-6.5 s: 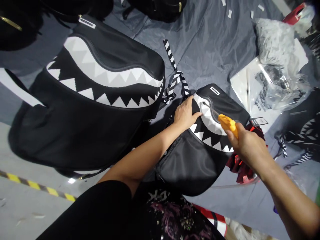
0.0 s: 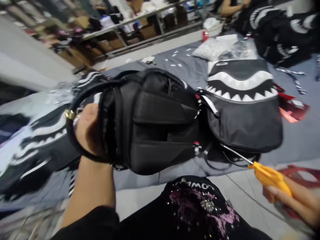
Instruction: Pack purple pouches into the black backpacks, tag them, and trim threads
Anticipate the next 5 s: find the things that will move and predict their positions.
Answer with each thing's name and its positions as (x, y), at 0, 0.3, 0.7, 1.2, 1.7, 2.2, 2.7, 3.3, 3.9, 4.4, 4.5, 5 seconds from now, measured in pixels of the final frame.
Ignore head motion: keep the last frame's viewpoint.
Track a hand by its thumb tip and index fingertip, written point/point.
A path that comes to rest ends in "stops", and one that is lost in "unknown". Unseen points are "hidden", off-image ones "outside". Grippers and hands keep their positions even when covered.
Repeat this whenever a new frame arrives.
orange air blow gun: hidden (209, 159) (181, 160) (160, 144) (147, 123) (132, 129) (151, 118) (178, 145) (169, 132) (170, 156) (166, 174) (170, 179)
black shark-mouth backpack: hidden (156, 141) (155, 145) (146, 142) (142, 145) (143, 142) (142, 144) (146, 143) (145, 142) (145, 141) (147, 141) (148, 140)

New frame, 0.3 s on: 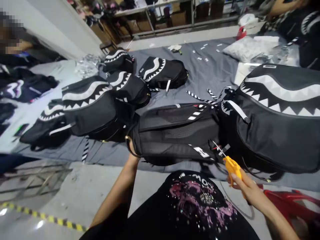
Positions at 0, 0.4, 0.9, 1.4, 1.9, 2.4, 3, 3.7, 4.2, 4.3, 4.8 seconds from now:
orange air blow gun: (233, 168) (200, 160) (182, 138) (173, 114) (157, 116) (180, 111) (202, 144) (196, 129) (191, 153) (182, 169) (181, 174)
black shark-mouth backpack: (176, 133) (172, 137) (165, 131) (160, 133) (162, 131) (161, 133) (164, 133) (164, 131) (164, 131) (166, 131) (168, 130)
left hand: (142, 135)/(140, 130) (153, 143)/(147, 130) (154, 149)/(147, 140) (147, 142)/(150, 143) (151, 143)/(152, 143) (154, 142)/(153, 135) (177, 153)/(176, 143) (176, 151)/(175, 142) (142, 146)/(145, 144) (143, 143)/(147, 144) (147, 139)/(160, 142)
right hand: (232, 177)/(228, 172) (194, 165)/(198, 168) (181, 135)/(180, 141) (171, 121)/(178, 123) (157, 128)/(165, 126) (176, 120)/(186, 119) (201, 143)/(211, 147) (191, 136)/(200, 136) (187, 161)/(195, 161) (182, 175)/(188, 176) (179, 178)/(185, 179)

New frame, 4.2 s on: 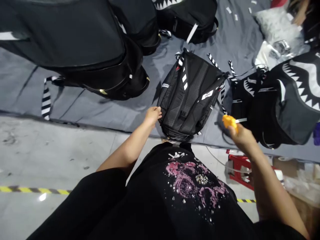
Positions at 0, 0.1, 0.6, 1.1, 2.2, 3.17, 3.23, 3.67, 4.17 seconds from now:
orange air blow gun: (230, 123) (217, 136) (204, 140) (208, 129) (197, 153) (216, 156) (217, 154) (211, 150) (212, 143)
black shark-mouth backpack: (190, 95) (191, 97) (197, 96) (199, 96) (197, 96) (199, 92) (199, 92) (199, 91) (203, 85)
left hand: (161, 108)/(162, 107) (162, 104)/(164, 107) (170, 101)/(183, 108) (173, 100)/(189, 109) (184, 117)/(182, 112) unknown
right hand: (228, 129)/(229, 130) (220, 141)/(221, 142) (203, 143)/(205, 144) (206, 132)/(209, 133) (195, 156)/(197, 158) (215, 161)/(211, 159) (215, 159)/(211, 158) (210, 153)/(208, 155) (212, 148)/(208, 148)

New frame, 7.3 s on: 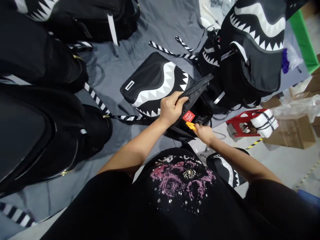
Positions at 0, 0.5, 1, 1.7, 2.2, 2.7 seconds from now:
orange air blow gun: (191, 126) (190, 115) (205, 114) (222, 123) (229, 119) (188, 93)
black shark-mouth backpack: (165, 93) (173, 93) (164, 93) (172, 98) (171, 98) (172, 104)
left hand: (187, 98)/(186, 100) (181, 97)/(177, 97) (181, 99)/(178, 99) (191, 128)/(195, 123) (186, 140)/(191, 133) (186, 144)/(188, 137)
right hand: (192, 129)/(196, 127) (189, 118)/(192, 116) (203, 118)/(208, 117) (222, 126)/(223, 130) (229, 122)/(232, 124) (187, 101)/(188, 100)

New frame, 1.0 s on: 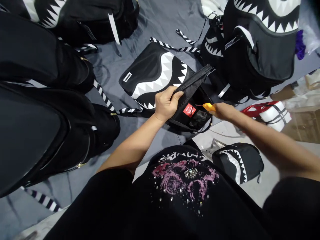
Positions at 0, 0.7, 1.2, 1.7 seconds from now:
orange air blow gun: (209, 108) (227, 117) (235, 112) (191, 87)
black shark-mouth backpack: (165, 87) (174, 93) (174, 93) (175, 99)
left hand: (182, 92)/(180, 93) (195, 123)/(199, 117) (191, 136)/(195, 128) (191, 139)/(193, 132)
right hand: (207, 113)/(212, 112) (227, 119)/(229, 124) (235, 115)/(239, 117) (190, 95)/(191, 95)

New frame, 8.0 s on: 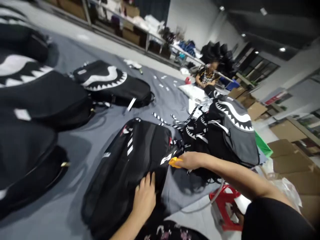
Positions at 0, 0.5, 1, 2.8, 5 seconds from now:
orange air blow gun: (175, 162) (183, 147) (178, 207) outside hidden
black shark-mouth backpack: (129, 177) (139, 165) hidden (136, 158) (145, 162)
left hand: (155, 188)/(155, 173) (147, 182)/(146, 173) unknown
right hand: (175, 159)/(182, 162) (183, 154)/(187, 156) (177, 211)/(182, 209) outside unknown

